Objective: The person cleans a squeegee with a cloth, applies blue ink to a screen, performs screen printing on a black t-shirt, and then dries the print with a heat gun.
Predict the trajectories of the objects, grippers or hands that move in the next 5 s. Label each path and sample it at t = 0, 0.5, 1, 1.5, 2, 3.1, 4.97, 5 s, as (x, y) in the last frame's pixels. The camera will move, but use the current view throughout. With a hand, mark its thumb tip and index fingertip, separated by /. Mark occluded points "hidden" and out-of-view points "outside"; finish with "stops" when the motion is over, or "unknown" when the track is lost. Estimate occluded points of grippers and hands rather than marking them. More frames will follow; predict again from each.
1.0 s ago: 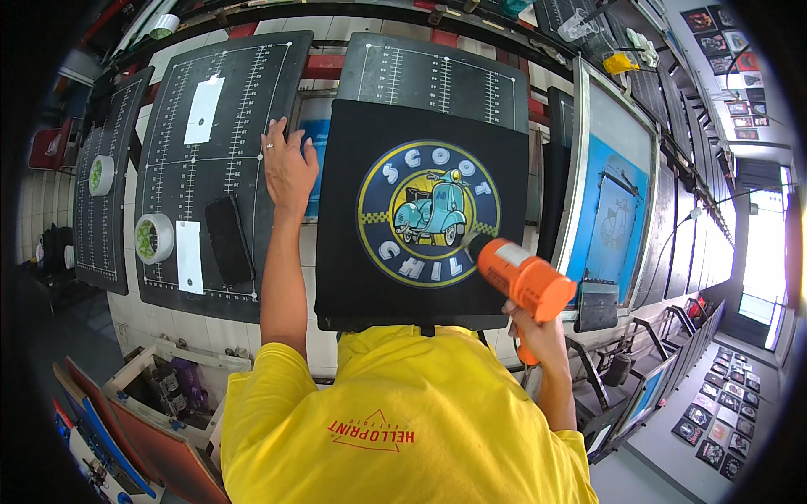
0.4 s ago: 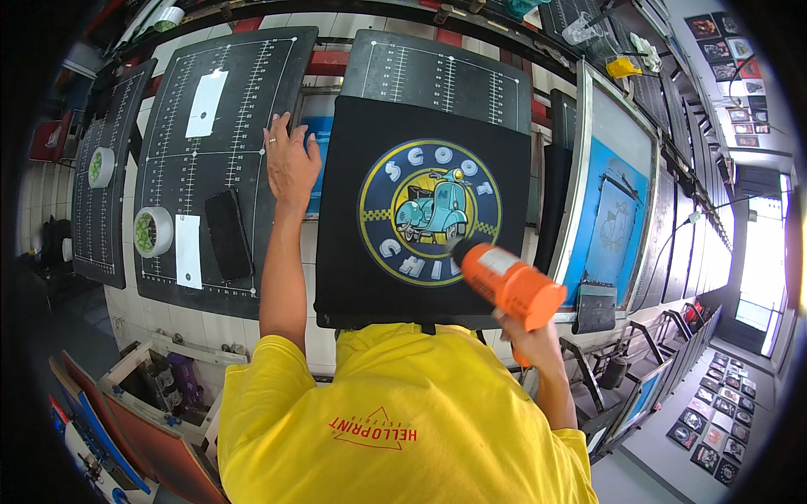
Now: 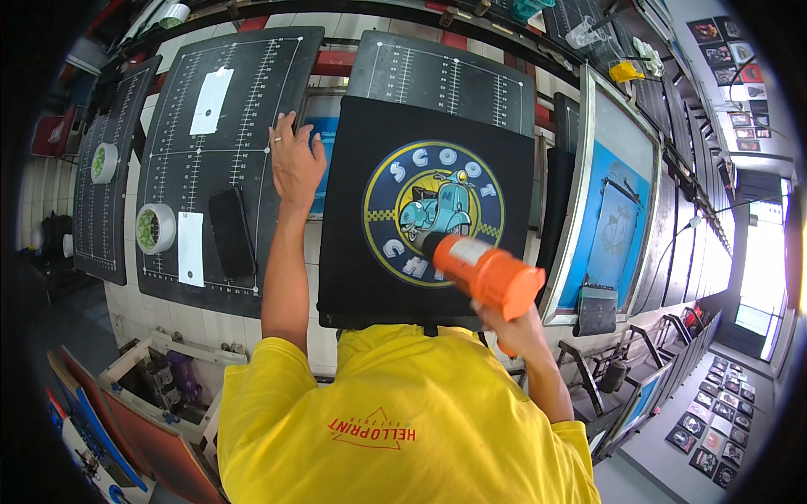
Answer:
orange heat gun: (487, 273) (513, 221) (471, 245) (482, 276) (521, 288) (650, 388) (672, 319) (672, 319)
left hand: (315, 135)/(308, 124) (315, 135)/(308, 124) (315, 135)/(308, 125) (307, 131)/(305, 124) (292, 124)/(294, 118) (333, 131)/(328, 120) (276, 312)/(267, 302) (260, 308)/(250, 298)
right hand: (484, 294)/(491, 276) (502, 245)/(505, 237) (467, 274)/(472, 251) (482, 298)/(489, 268) (494, 318)/(502, 292) (639, 391)/(643, 389) (660, 295)/(667, 285) (652, 292)/(659, 281)

